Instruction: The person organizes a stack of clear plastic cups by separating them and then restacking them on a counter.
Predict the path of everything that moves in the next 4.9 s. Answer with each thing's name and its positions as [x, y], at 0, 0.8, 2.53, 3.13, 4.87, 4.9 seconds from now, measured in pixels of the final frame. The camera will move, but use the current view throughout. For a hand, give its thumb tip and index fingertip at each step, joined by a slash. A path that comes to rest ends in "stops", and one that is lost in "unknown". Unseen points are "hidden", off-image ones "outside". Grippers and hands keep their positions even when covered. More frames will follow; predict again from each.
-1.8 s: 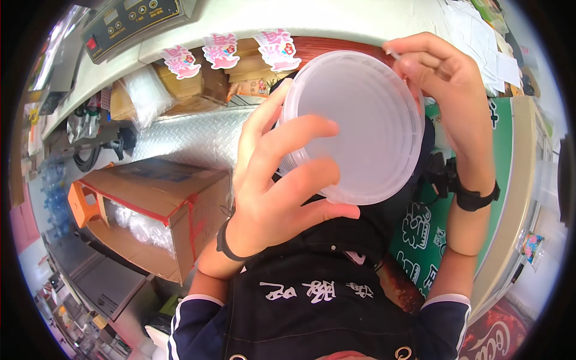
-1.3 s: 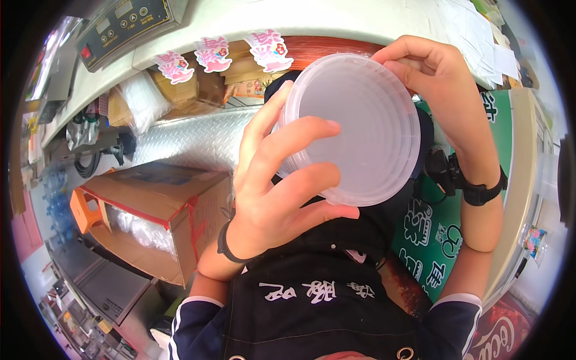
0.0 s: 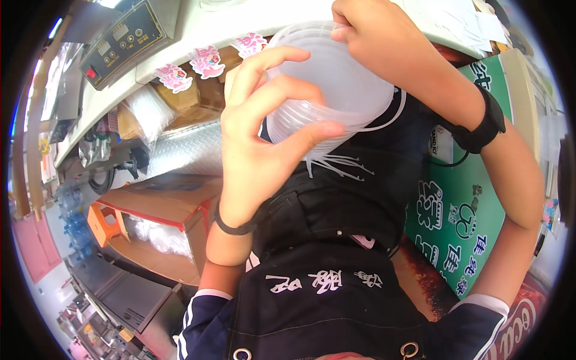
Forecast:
stack of clear plastic cups with handles: [329, 90] [326, 85] [312, 84] [304, 83] [318, 111] [317, 112]
left hand: [326, 121]/[309, 102] [306, 109]/[305, 82] [294, 99]/[290, 68] [295, 112]/[269, 81] [309, 185]/[280, 137] [310, 185]/[281, 138]
right hand: [343, 31]/[356, 32] [311, 136]/[329, 144] [304, 125]/[319, 122] [323, 181]/[320, 158] [349, 53]/[331, 53] [348, 54]/[331, 53]

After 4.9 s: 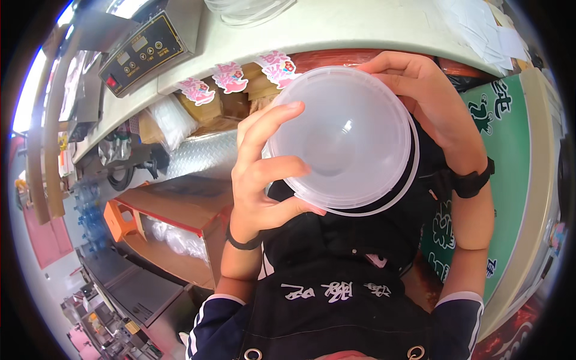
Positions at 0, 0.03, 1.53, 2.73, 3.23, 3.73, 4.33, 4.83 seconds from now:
stack of clear plastic cups with handles: [340, 138] [339, 139] [351, 132] [374, 133] [355, 123] stops
left hand: [328, 210]/[302, 163] [329, 210]/[303, 164] [345, 202]/[323, 163] [367, 194]/[362, 162] [352, 181]/[333, 143] [347, 190]/[322, 150] [352, 195]/[329, 151] [351, 191]/[330, 150]
right hand: [372, 77]/[354, 74] [372, 77]/[354, 75] [388, 71]/[370, 69] [393, 78]/[396, 72] [372, 83]/[381, 76] [383, 70]/[366, 69] [381, 71]/[374, 78] [378, 72]/[373, 78]

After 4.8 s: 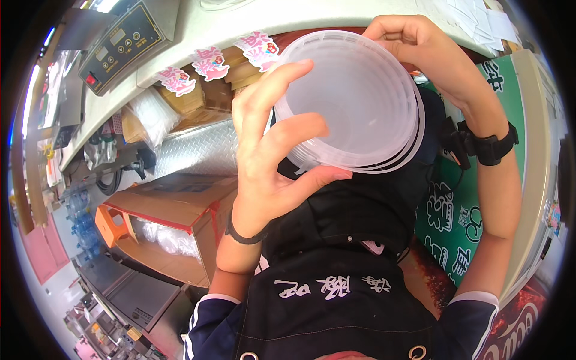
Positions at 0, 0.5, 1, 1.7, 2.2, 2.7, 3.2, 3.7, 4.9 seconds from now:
stack of clear plastic cups with handles: [347, 102] [355, 101] [358, 103] [338, 86] [327, 83] [327, 82] [322, 80] [324, 78] [320, 82]
left hand: [347, 173]/[321, 128] [357, 170]/[335, 126] [357, 167]/[328, 120] [311, 87]/[303, 66] [287, 78]/[292, 61] [307, 101]/[309, 57] [311, 103]/[316, 63] [288, 91]/[320, 54] [314, 123]/[315, 58]
right hand: [369, 48]/[364, 55] [366, 56]/[382, 53] [365, 52]/[371, 45] [325, 148]/[347, 149] [348, 109]/[369, 98] [305, 127]/[372, 92] [299, 129]/[351, 113] [304, 126]/[337, 121] [331, 128]/[342, 120]

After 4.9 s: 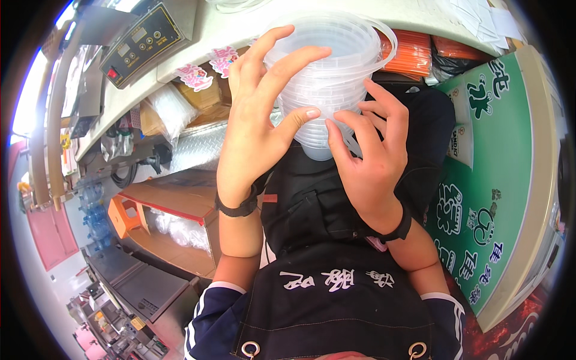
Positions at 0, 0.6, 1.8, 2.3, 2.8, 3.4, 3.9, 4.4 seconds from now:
stack of clear plastic cups with handles: [324, 79] [324, 79] [324, 82] [326, 88] [338, 93] [347, 97] [308, 109] [263, 121]
left hand: [319, 117]/[318, 57] [314, 117]/[317, 60] [323, 107]/[309, 63] [330, 136]/[319, 100] [337, 155]/[339, 124] [340, 158]/[345, 131] [333, 183]/[247, 112] [178, 108]/[240, 75]
right hand: [336, 122]/[345, 114] [337, 130]/[346, 118] [425, 78]/[436, 77] [385, 41]/[375, 27] [375, 47]/[351, 46] [385, 53]/[356, 52] [364, 70]/[349, 66] [311, 94]/[301, 94]

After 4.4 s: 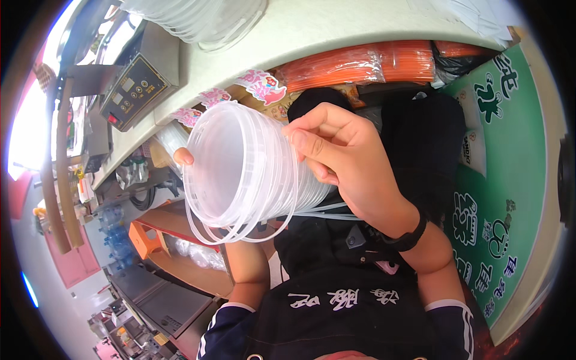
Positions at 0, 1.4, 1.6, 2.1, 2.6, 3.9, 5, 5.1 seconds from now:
stack of clear plastic cups with handles: [255, 166] [302, 131] [310, 128] [310, 117] [317, 120] [286, 139] [257, 214] [256, 216]
left hand: [174, 157]/[229, 116] [272, 165]/[244, 91] [264, 150]/[253, 88] [251, 122]/[258, 82] [269, 152]/[251, 82] [278, 183]/[229, 107] [179, 215]/[220, 163] [181, 218]/[220, 166]
right hand: [297, 137]/[288, 137] [338, 192]/[370, 197] [300, 201]/[315, 202] [303, 192]/[304, 193] [336, 176]/[360, 108] [327, 222]/[322, 212] [298, 146]/[299, 148] [283, 158]/[281, 159]

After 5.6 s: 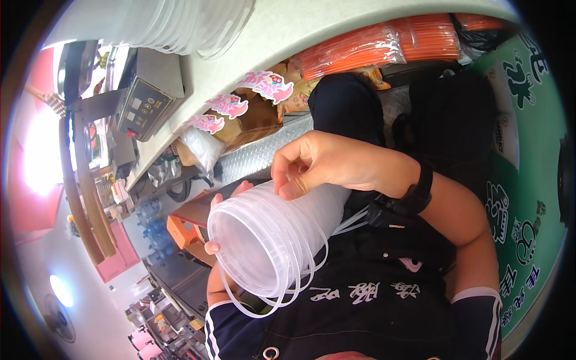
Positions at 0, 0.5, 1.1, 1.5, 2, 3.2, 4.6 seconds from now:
stack of clear plastic cups with handles: [275, 234] [279, 231] [278, 160] [278, 145] [275, 155] [281, 244] [288, 159]
left hand: [213, 233]/[239, 178] [221, 231]/[243, 174] [287, 216]/[214, 152] [279, 186]/[213, 146] [299, 203]/[212, 159] [239, 239]/[270, 193] [298, 210]/[226, 140]
right hand: [280, 203]/[280, 194] [292, 202]/[299, 170] [330, 240]/[358, 237] [304, 208]/[317, 216] [349, 217]/[332, 206] [291, 202]/[292, 199] [354, 142]/[366, 144]

